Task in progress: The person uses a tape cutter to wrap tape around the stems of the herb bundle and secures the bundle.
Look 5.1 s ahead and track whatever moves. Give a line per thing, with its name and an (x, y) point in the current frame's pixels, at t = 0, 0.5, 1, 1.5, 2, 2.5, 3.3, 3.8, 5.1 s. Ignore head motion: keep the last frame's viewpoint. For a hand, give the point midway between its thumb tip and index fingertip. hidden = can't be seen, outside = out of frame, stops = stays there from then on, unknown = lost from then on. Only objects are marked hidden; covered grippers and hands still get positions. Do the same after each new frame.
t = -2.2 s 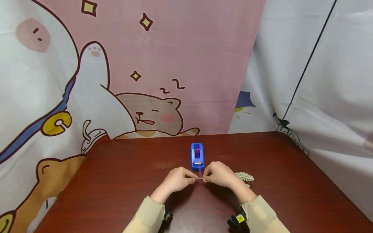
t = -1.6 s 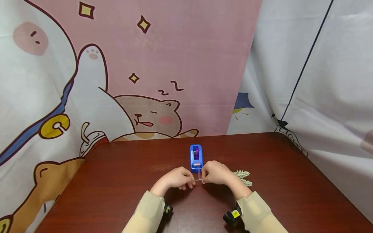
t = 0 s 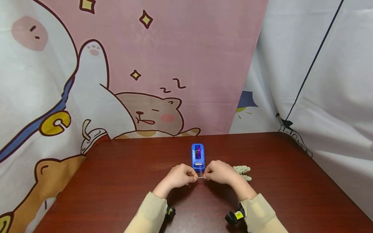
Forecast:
pale green herb bundle with thin stems: (207, 177) (208, 177) (208, 176) (207, 175) (207, 174) (207, 173) (207, 173) (206, 171) (205, 169)
left hand: (200, 181) (200, 180) (200, 178) (198, 178) (199, 176) (198, 175) (198, 174) (198, 173) (196, 171)

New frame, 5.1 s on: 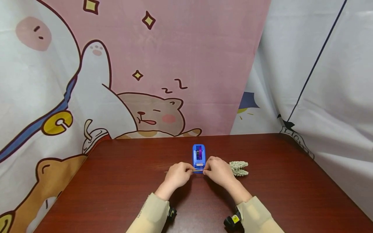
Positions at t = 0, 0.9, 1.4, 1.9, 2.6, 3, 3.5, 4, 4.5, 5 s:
left hand: (198, 171) (197, 171) (198, 170) (197, 169) (197, 169) (196, 171) (194, 161) (198, 149) stops

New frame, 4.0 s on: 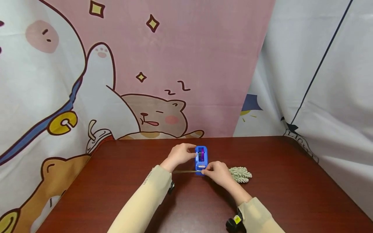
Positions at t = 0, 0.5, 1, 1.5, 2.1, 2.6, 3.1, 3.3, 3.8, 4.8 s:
pale green herb bundle with thin stems: (209, 172) (208, 172) (208, 172) (208, 172) (207, 176) (207, 174) (211, 169) (212, 168) (213, 166) (213, 164)
left hand: (200, 151) (203, 151) (203, 151) (203, 151) (203, 151) (203, 151) (201, 148) (201, 152) (203, 164) (202, 165)
right hand: (208, 173) (208, 173) (208, 173) (207, 173) (207, 177) (207, 176) (210, 171) (210, 169) (212, 167) (213, 164)

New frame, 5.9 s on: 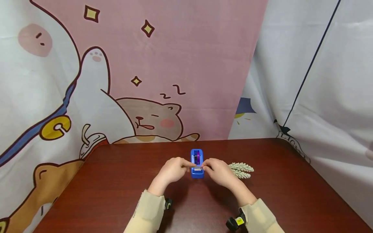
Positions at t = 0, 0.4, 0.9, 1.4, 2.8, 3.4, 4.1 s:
pale green herb bundle with thin stems: (208, 168) (206, 168) (206, 166) (206, 165) (209, 172) (208, 184) (208, 191)
left hand: (197, 168) (195, 168) (196, 166) (195, 165) (190, 172) (187, 186) (187, 194)
right hand: (207, 168) (206, 172) (204, 168) (205, 165) (206, 172) (207, 185) (207, 193)

